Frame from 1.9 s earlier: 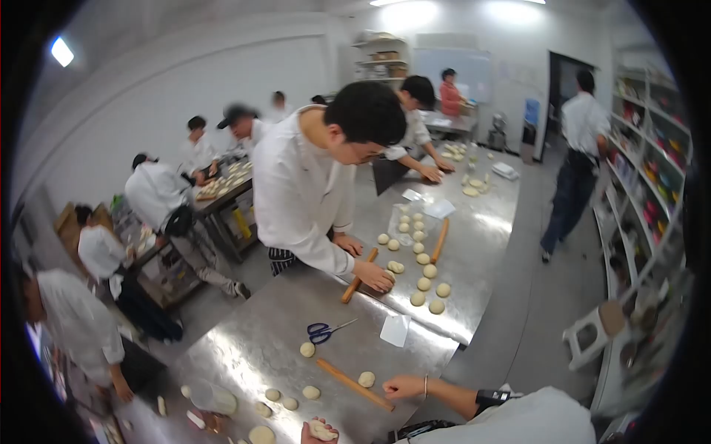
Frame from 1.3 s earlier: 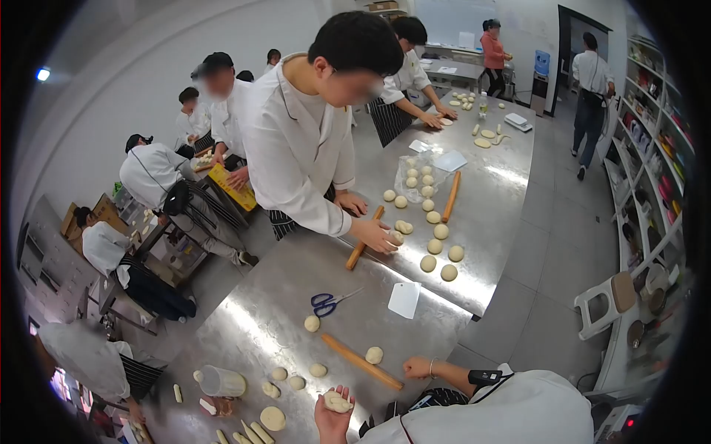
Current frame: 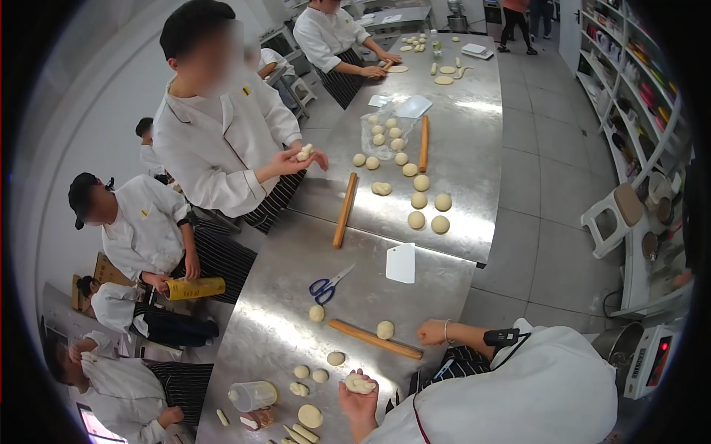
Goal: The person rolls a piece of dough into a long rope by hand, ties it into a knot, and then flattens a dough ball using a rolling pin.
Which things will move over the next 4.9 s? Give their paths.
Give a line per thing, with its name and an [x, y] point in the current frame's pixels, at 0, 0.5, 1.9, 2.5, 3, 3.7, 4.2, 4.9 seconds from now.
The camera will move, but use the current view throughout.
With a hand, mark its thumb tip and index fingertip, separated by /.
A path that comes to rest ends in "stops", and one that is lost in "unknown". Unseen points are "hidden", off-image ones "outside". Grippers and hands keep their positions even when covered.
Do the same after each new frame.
small dough lump: [359, 384] [357, 385] [361, 406] [367, 399] [365, 396] [372, 407] hidden hidden
left hand: [338, 383]/[351, 372] [333, 385]/[342, 375] [378, 428]/[360, 425] [372, 441]/[359, 437] stops
right hand: [422, 343]/[428, 340] [422, 343]/[429, 341] [360, 411]/[356, 407] [362, 401]/[359, 398] [356, 393]/[355, 393] [372, 414]/[371, 405] unknown

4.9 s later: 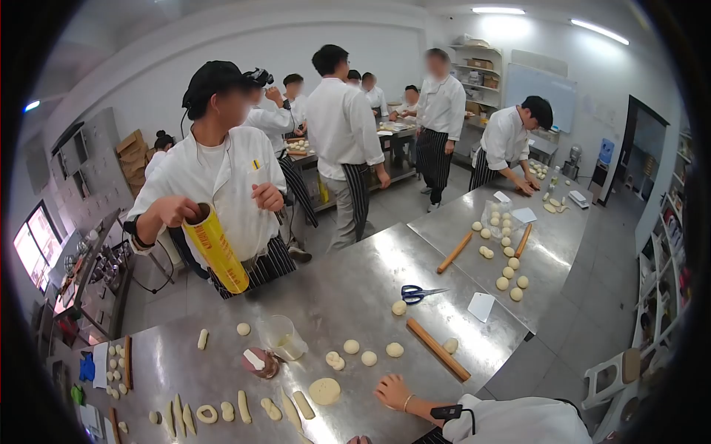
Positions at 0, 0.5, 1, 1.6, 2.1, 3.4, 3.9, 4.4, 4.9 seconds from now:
right hand: [374, 396]/[377, 392] [372, 409]/[371, 402] [383, 436]/[376, 422] [376, 416]/[371, 403] [390, 425]/[394, 420] [385, 396]/[393, 398] [381, 393]/[386, 392] [376, 396]/[376, 391] [388, 404]/[387, 399]

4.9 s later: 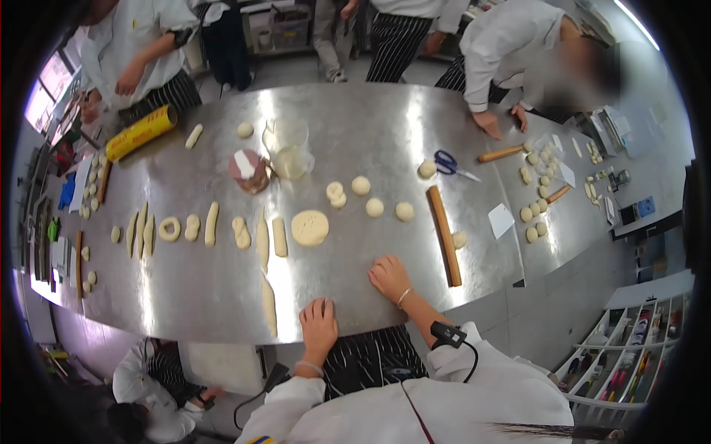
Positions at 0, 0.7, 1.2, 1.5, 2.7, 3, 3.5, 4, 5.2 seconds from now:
small dough lump: hidden hidden hidden hidden hidden [384, 284] [366, 271] [383, 280] [365, 294]
right hand: [371, 274]/[374, 268] [368, 295]/[373, 290] [381, 257]/[386, 253] [373, 267]/[375, 262] [367, 296]/[370, 286] [377, 293]/[380, 281] [357, 270]/[364, 258] [375, 289]/[383, 277] [370, 301]/[358, 290]

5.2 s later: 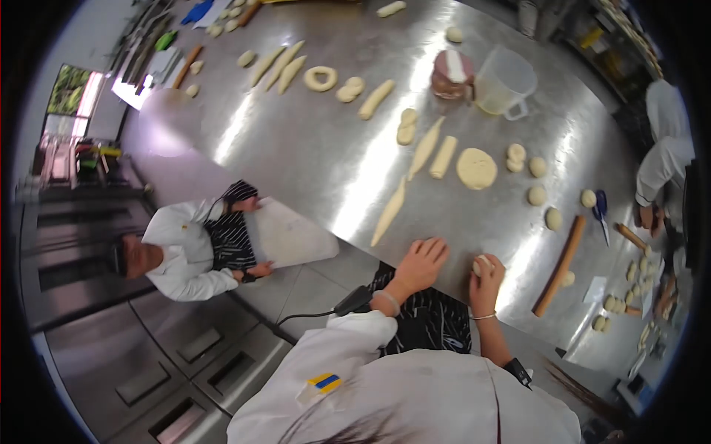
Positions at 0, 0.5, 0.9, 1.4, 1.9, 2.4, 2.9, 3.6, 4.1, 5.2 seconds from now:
small dough lump: [481, 266] [581, 182] [563, 181] stops
translucent plastic flour bin: [291, 235] [291, 235] [291, 235] [291, 235] [292, 230] [298, 232] [302, 234] [295, 221] [299, 224] [302, 216]
left hand: [438, 264]/[446, 248] [440, 260]/[445, 244] [371, 294]/[355, 282] [313, 277]/[316, 281] [297, 255]/[298, 255] [304, 260]/[307, 260] [306, 267]/[306, 269] [300, 254]/[301, 253] [303, 260]/[306, 260] [344, 268]/[348, 270]
right hand: [476, 274]/[478, 259] [574, 180]/[585, 173] [586, 146]/[598, 128] [333, 247]/[355, 229] [338, 234]/[345, 234] [337, 241]/[346, 240] [348, 252]/[354, 252] [349, 233]/[353, 233] [359, 238]/[361, 236] [371, 290]/[382, 276]

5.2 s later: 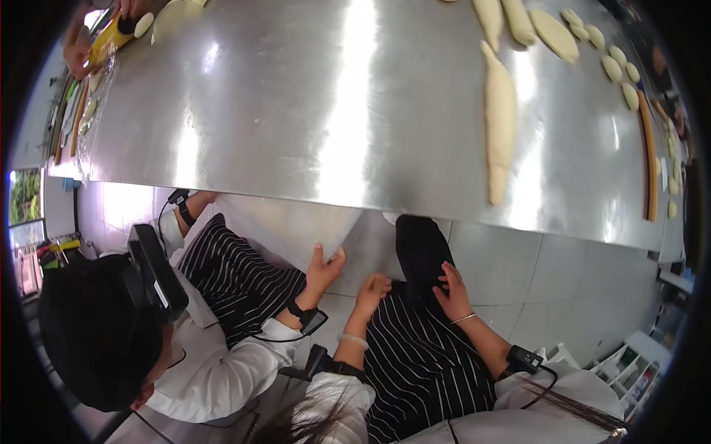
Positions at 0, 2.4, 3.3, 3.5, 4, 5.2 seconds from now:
tapered dough strip: [500, 120] [500, 120] [500, 120] [469, 102] [519, 98] [588, 206]
tapered dough strip: [488, 17] [488, 17] [488, 17] [466, 14] hidden [623, 165]

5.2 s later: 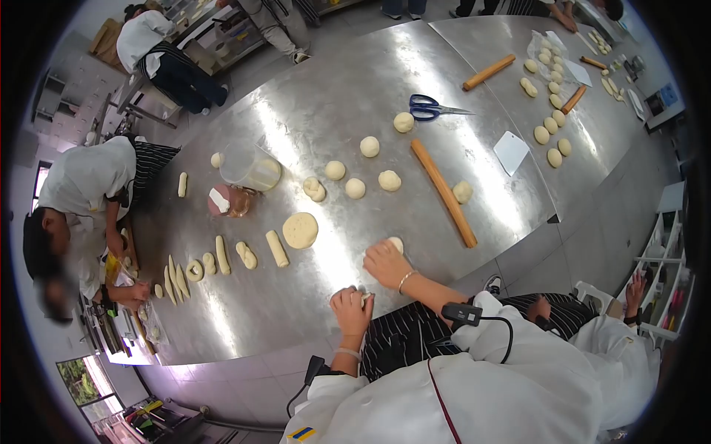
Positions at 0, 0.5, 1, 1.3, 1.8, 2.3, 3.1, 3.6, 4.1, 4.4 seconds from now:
tapered dough strip: [363, 297] [357, 291] [355, 291] stops
tapered dough strip: [394, 246] hidden hidden hidden [415, 247] [414, 247] [413, 246] hidden hidden hidden
right hand: [374, 265]/[377, 257] [382, 247]/[389, 242] [404, 248]/[412, 245] [390, 244]/[395, 240] [402, 253]/[408, 249] [405, 262]/[410, 260] [404, 255]/[407, 250] [402, 269]/[405, 264] [390, 263]/[392, 257] [392, 256]/[390, 246]

